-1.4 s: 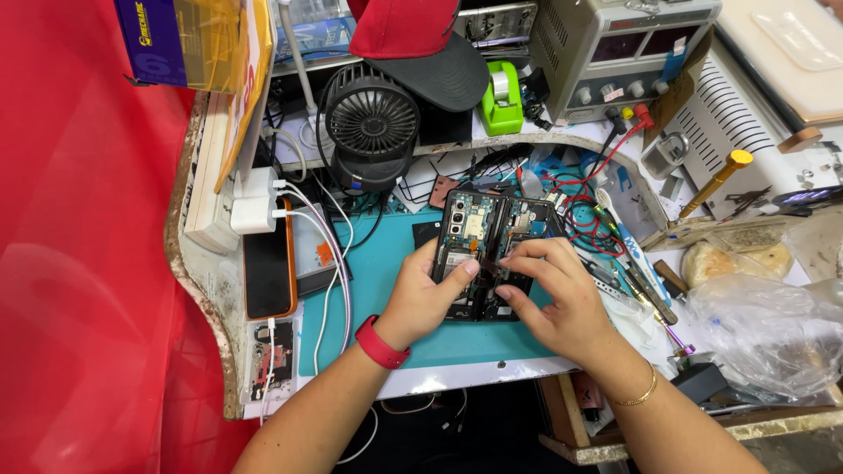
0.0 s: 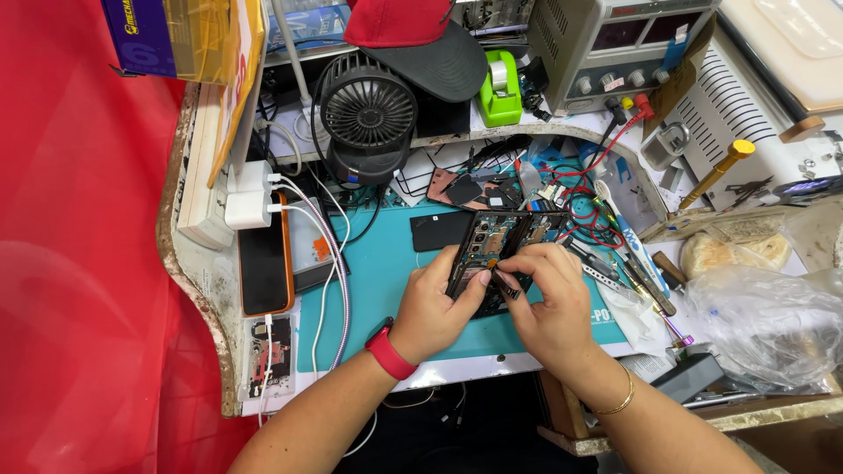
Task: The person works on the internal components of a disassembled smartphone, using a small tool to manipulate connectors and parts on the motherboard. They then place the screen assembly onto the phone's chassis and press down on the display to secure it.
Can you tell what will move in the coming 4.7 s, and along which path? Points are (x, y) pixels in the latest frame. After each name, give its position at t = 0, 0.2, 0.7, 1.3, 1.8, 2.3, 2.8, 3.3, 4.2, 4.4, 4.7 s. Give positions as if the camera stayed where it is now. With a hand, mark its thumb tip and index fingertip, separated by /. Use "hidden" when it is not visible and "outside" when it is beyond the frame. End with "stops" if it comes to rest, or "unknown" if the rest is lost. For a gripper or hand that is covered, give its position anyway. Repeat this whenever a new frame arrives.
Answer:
opened foldable smartphone: (504, 258) (504, 259) (501, 254) (504, 392) (514, 343) (474, 232) (479, 232) (488, 236) (492, 235) (490, 239) (492, 242)
small black flex cable: (507, 286) (506, 286) (504, 258) (501, 230) (378, 244) stops
left hand: (485, 271)/(487, 253) (484, 272)/(486, 254) (479, 265)/(481, 249) (482, 369)/(513, 352) (484, 322)/(502, 291) (462, 249)/(443, 202) (468, 257)/(451, 208) (475, 263)/(466, 218) (475, 261)/(467, 219) stops
right hand: (504, 268)/(500, 266) (503, 268)/(501, 267) (503, 270)/(504, 275) (515, 217)/(507, 211) (460, 211)/(452, 201) (518, 254)/(526, 214) (520, 253)/(542, 218) (508, 257)/(513, 254) (498, 264)/(495, 256) (498, 265)/(497, 258) (498, 265)/(498, 263)

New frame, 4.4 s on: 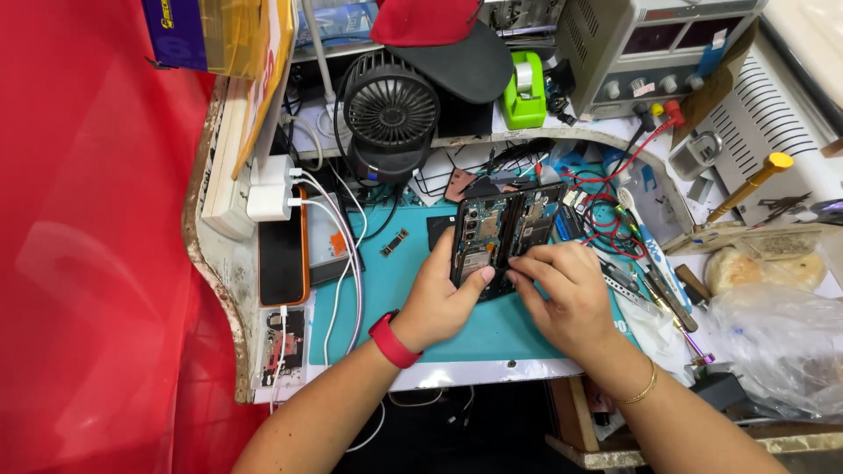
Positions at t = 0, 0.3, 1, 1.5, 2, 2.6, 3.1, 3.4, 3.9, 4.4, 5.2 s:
opened foldable smartphone: (506, 241) (508, 244) (493, 234) (496, 242) (503, 244) (510, 250) (509, 251) (501, 248) (483, 323) (500, 315) (501, 315)
small black flex cable: hidden hidden hidden (475, 265) hidden hidden hidden (537, 249) (593, 205) (575, 209) (514, 241)
left hand: (489, 263)/(485, 223) (492, 265)/(489, 223) (479, 252)/(470, 208) (503, 282)/(480, 215) (486, 266)/(482, 212) (493, 274)/(497, 223) (499, 269)/(493, 221) (461, 231)/(481, 212) (478, 278)/(492, 270) (488, 277)/(497, 257) (499, 275)/(503, 236)
right hand: (512, 267)/(512, 260) (512, 267)/(513, 265) (496, 292)/(499, 279) (513, 280)/(489, 265) (513, 273)/(502, 268) (509, 273)/(508, 270) (510, 273)/(512, 276) (547, 252)/(550, 243) (612, 212)/(608, 202) (589, 216)/(593, 199) (532, 260)/(532, 236)

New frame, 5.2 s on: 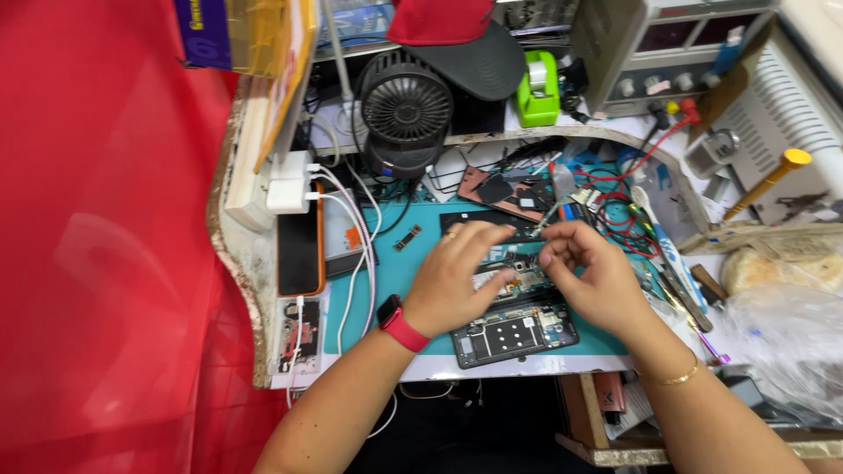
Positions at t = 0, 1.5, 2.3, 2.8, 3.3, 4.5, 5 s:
opened foldable smartphone: (511, 311) (512, 310) (507, 297) (548, 226) (510, 204) (534, 209) (528, 209)
small black flex cable: (526, 240) (407, 238) stops
left hand: (510, 272)/(514, 233) (443, 283)/(440, 267) (486, 360)/(452, 311) (481, 196)/(495, 178) (425, 205)/(451, 198) (506, 225)/(507, 210) (488, 215)/(496, 200)
right hand: (543, 259)/(543, 235) (583, 257)/(572, 243) (557, 261)/(547, 250) (625, 214)/(610, 197) (600, 225)/(567, 208) (562, 243)/(568, 221) (565, 240)/(555, 233)

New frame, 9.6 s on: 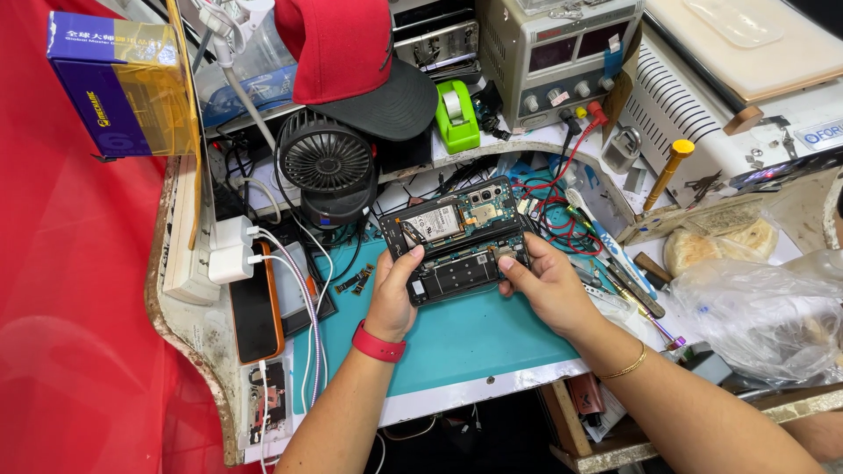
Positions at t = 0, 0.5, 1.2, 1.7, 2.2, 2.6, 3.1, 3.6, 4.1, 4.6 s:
left hand: (418, 242)/(426, 240) (418, 242)/(428, 240) (418, 242)/(425, 240) (418, 242)/(426, 239) (419, 242)/(426, 240) (418, 243)/(425, 239) (420, 238)/(425, 224) (437, 247)/(435, 231) stops

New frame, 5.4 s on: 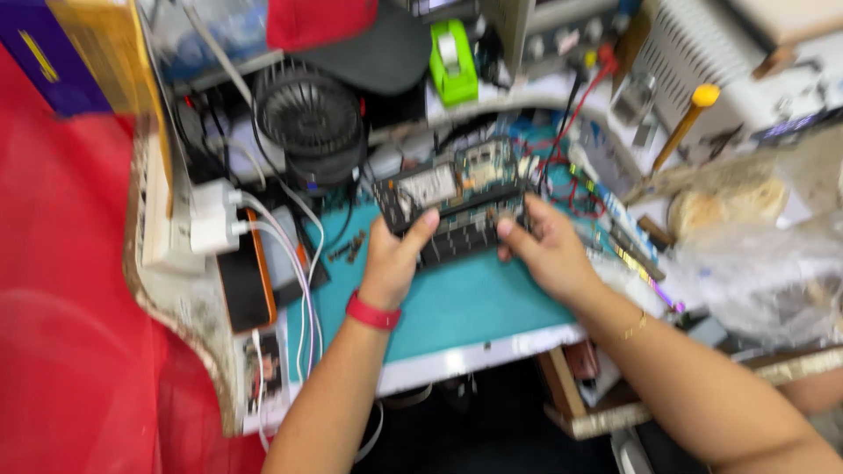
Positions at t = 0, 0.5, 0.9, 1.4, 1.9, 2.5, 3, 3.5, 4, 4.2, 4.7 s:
opened foldable smartphone: (454, 204) (475, 209) (487, 221) (481, 217) (471, 215) (471, 218) (477, 224) (486, 222) stops
left hand: (433, 209)/(430, 191) (385, 206)/(437, 196) (442, 233)/(467, 224) (463, 233)/(470, 233) (462, 232)/(457, 231) (467, 233)/(462, 237) (467, 239)/(462, 241) (477, 238)/(471, 258) (477, 242)/(469, 262) stops
right hand: (503, 225)/(500, 217) (538, 199)/(539, 170) (547, 189)/(547, 158) (524, 207)/(512, 190) (508, 221)/(495, 201) (510, 223)/(496, 203) (532, 206)/(528, 190) (525, 216)/(513, 192) stops

